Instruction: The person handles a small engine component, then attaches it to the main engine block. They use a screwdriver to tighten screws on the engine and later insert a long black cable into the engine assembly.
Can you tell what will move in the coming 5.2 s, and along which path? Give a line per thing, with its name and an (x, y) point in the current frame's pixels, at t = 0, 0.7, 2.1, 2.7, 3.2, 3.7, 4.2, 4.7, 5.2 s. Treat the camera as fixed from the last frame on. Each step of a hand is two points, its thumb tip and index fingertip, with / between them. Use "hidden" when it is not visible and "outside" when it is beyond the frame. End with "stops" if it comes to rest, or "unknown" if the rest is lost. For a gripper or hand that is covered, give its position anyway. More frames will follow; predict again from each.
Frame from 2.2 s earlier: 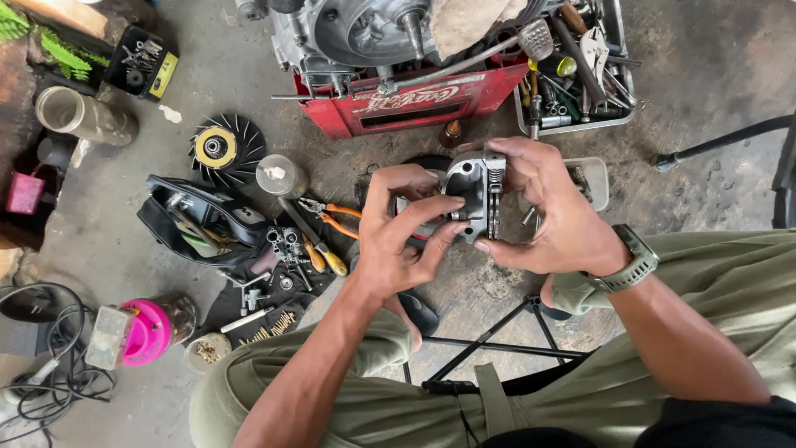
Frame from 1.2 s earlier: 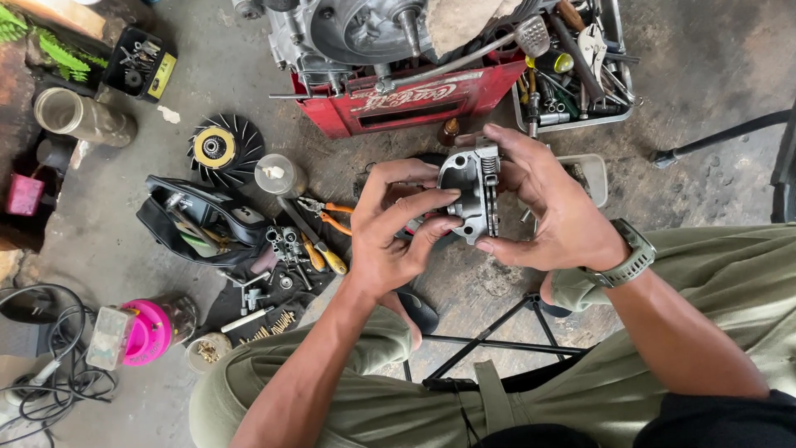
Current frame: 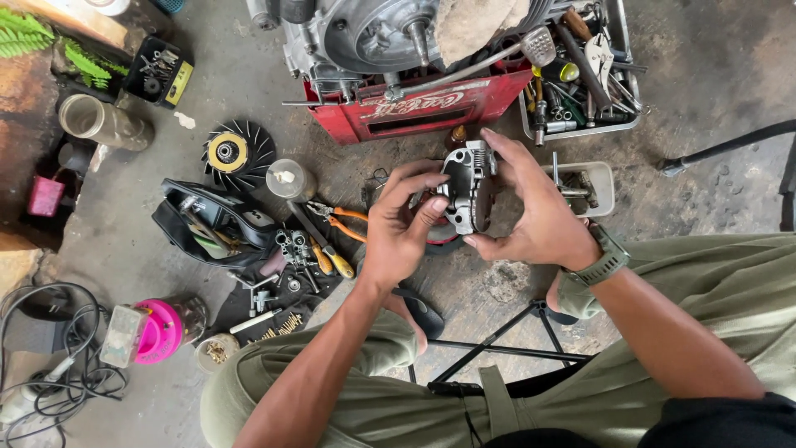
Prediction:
small grey metal gear selector housing: (468, 189) (464, 185) (468, 190) (469, 191) (473, 196) (474, 199) (472, 200) (484, 207) (488, 217)
left hand: (443, 199)/(447, 180) (440, 192)/(442, 162) (441, 199)/(445, 175) (442, 201)/(447, 177) (442, 203)/(446, 180) (442, 209)/(446, 185) (440, 209)/(445, 186) (451, 220)/(454, 170) (450, 233)/(455, 188)
right hand: (471, 239)/(485, 136) (459, 234)/(489, 126) (457, 241)/(489, 139) (459, 242)/(488, 138) (463, 250)/(492, 140) (466, 255)/(495, 143) (464, 254)/(492, 144) (472, 258)/(530, 159) (466, 260)/(540, 195)

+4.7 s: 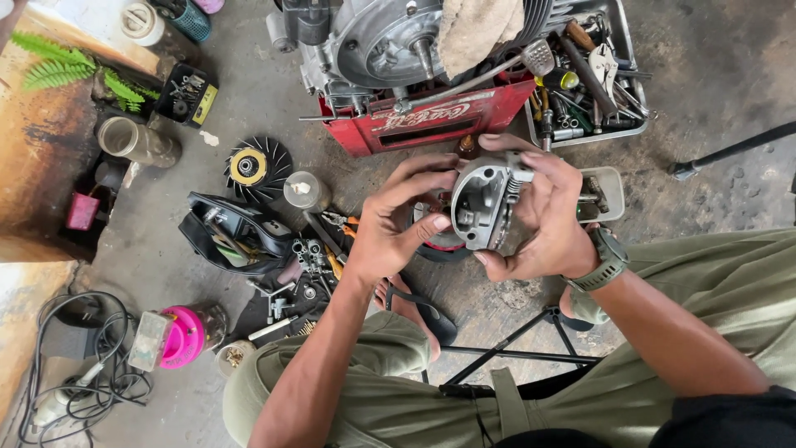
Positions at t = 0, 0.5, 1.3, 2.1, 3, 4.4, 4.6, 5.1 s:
small grey metal gear selector housing: (484, 203) (487, 211) (486, 214) (482, 206) (476, 208) (376, 148) (373, 138) (368, 124)
left hand: (454, 216)/(455, 170) (453, 228)/(455, 185) (449, 223)/(455, 182) (451, 224)/(447, 176) (452, 209)/(465, 166) (360, 139)/(362, 130) (357, 127)/(361, 124) (359, 105)/(365, 106)
right hand: (474, 251)/(523, 157) (469, 253)/(531, 187) (467, 246)/(527, 205) (473, 260)/(514, 155) (456, 245)/(487, 145) (358, 170)/(399, 119) (355, 165)/(394, 116) (350, 147)/(396, 101)

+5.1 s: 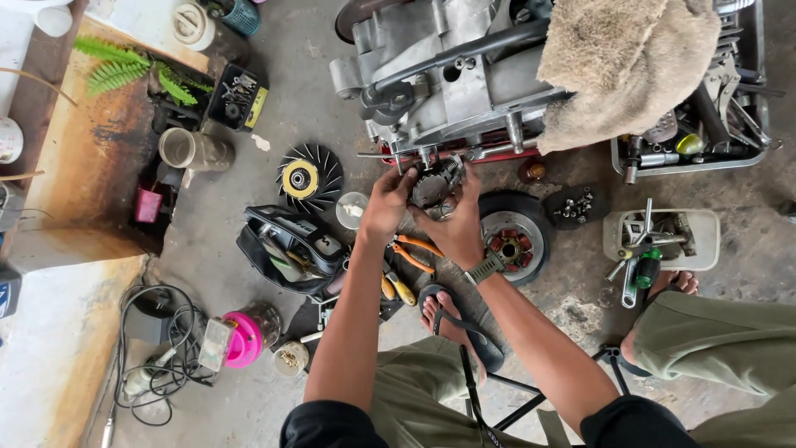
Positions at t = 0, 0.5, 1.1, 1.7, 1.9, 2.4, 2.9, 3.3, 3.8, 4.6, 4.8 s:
small grey metal gear selector housing: (434, 185) (435, 183) (430, 182) (427, 187) (427, 187) (424, 179) (424, 178) (428, 177) (421, 172) stops
left hand: (425, 167)/(431, 162) (425, 166)/(428, 161) (425, 167)/(427, 161) (418, 171)/(419, 168) (419, 171)/(419, 169) (426, 161)/(425, 164) (403, 178)/(404, 185) (407, 172)/(410, 178) (376, 173)/(396, 161) (409, 197)/(374, 123) (407, 197)/(374, 123)
right hand: (413, 210)/(467, 161) (415, 205)/(471, 152) (406, 204)/(463, 158) (404, 204)/(461, 167) (400, 205)/(462, 169) (403, 195)/(457, 159) (400, 191)/(463, 153) (404, 198)/(462, 167) (394, 190)/(459, 150) (431, 196)/(460, 151) (428, 195)/(461, 152)

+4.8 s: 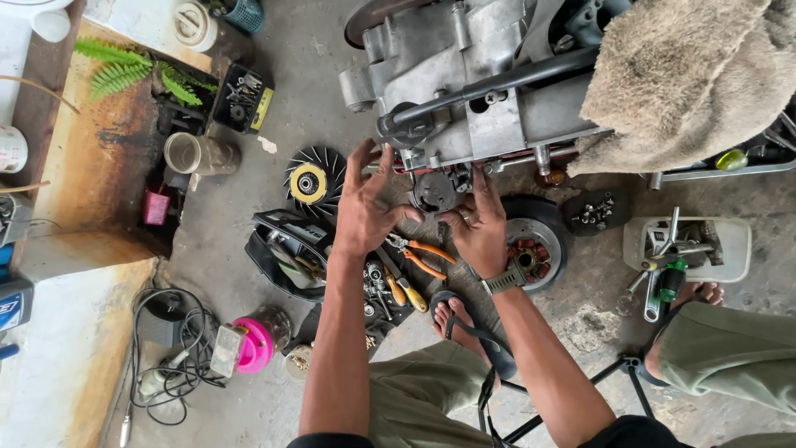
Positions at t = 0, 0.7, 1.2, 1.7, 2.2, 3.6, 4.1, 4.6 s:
left hand: (424, 223)/(389, 144) (434, 228)/(368, 117) (425, 215)/(370, 93) (428, 204)/(377, 99) (420, 209)/(405, 117) (421, 206)/(398, 117) (424, 213)/(398, 129) (426, 208)/(395, 125)
right hand: (445, 215)/(480, 171) (446, 215)/(482, 170) (440, 227)/(475, 169) (440, 222)/(477, 183) (446, 220)/(478, 176) (418, 258)/(441, 263) (425, 258)/(441, 254) (413, 235)/(433, 240)

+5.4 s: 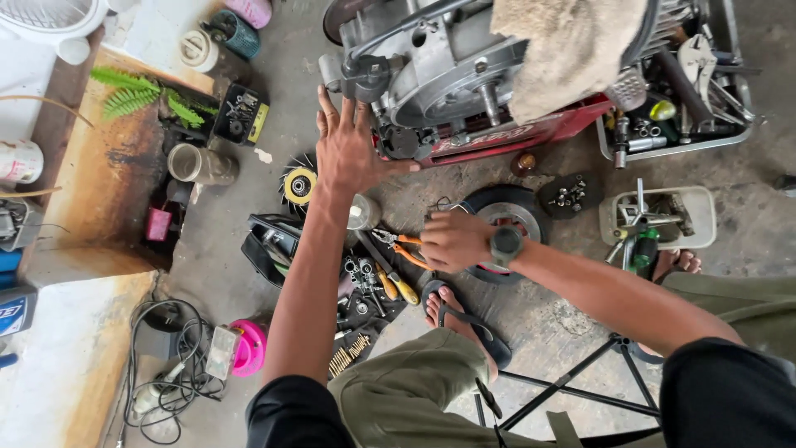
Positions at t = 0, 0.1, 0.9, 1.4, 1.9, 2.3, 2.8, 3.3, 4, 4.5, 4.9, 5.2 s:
left hand: (421, 169)/(364, 89) (419, 174)/(363, 92) (555, 378)/(529, 307) (506, 351)/(488, 312) (517, 356)/(501, 314) (501, 289)/(470, 268) (429, 152)/(385, 130) (426, 152)/(390, 133) (432, 156)/(383, 134) (426, 174)/(380, 129) (469, 277)/(448, 219) (529, 326)/(512, 273)
right hand: (422, 253)/(442, 252) (440, 267)/(456, 266) (631, 336)/(623, 295) (642, 317)/(636, 277) (607, 313)/(602, 277) (620, 310)/(612, 274) (609, 289)/(603, 252) (598, 284)/(590, 249) (596, 285)/(589, 249) (611, 289)/(605, 262) (626, 305)/(622, 270) (629, 304)/(620, 268)

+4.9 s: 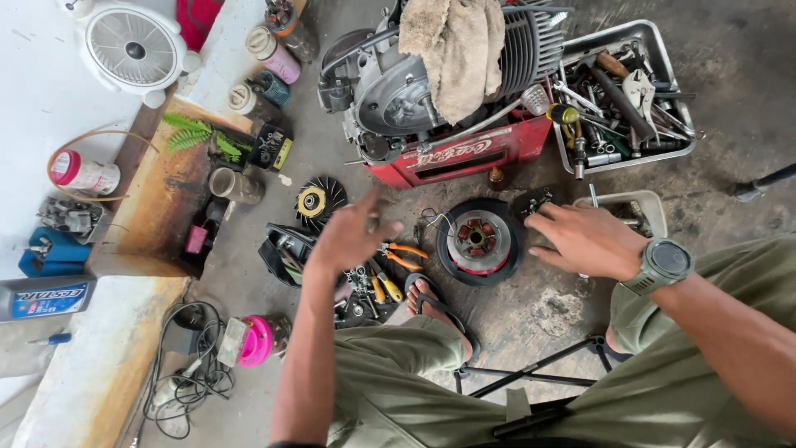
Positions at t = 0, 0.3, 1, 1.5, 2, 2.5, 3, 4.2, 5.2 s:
left hand: (404, 227)/(392, 187) (456, 270)/(447, 234) (462, 278)/(456, 244) (457, 275)/(449, 245) (442, 236)/(431, 214) (443, 228)/(435, 208) (439, 220)/(432, 202) (443, 218)/(435, 199) (435, 178)/(507, 147)
right hand: (533, 253)/(532, 228) (536, 252)/(532, 227) (527, 255)/(523, 231) (525, 253)/(524, 230) (542, 198)/(542, 191) (548, 196)/(547, 194) (570, 193)/(566, 191) (559, 196)/(561, 193) (617, 155)/(621, 145)

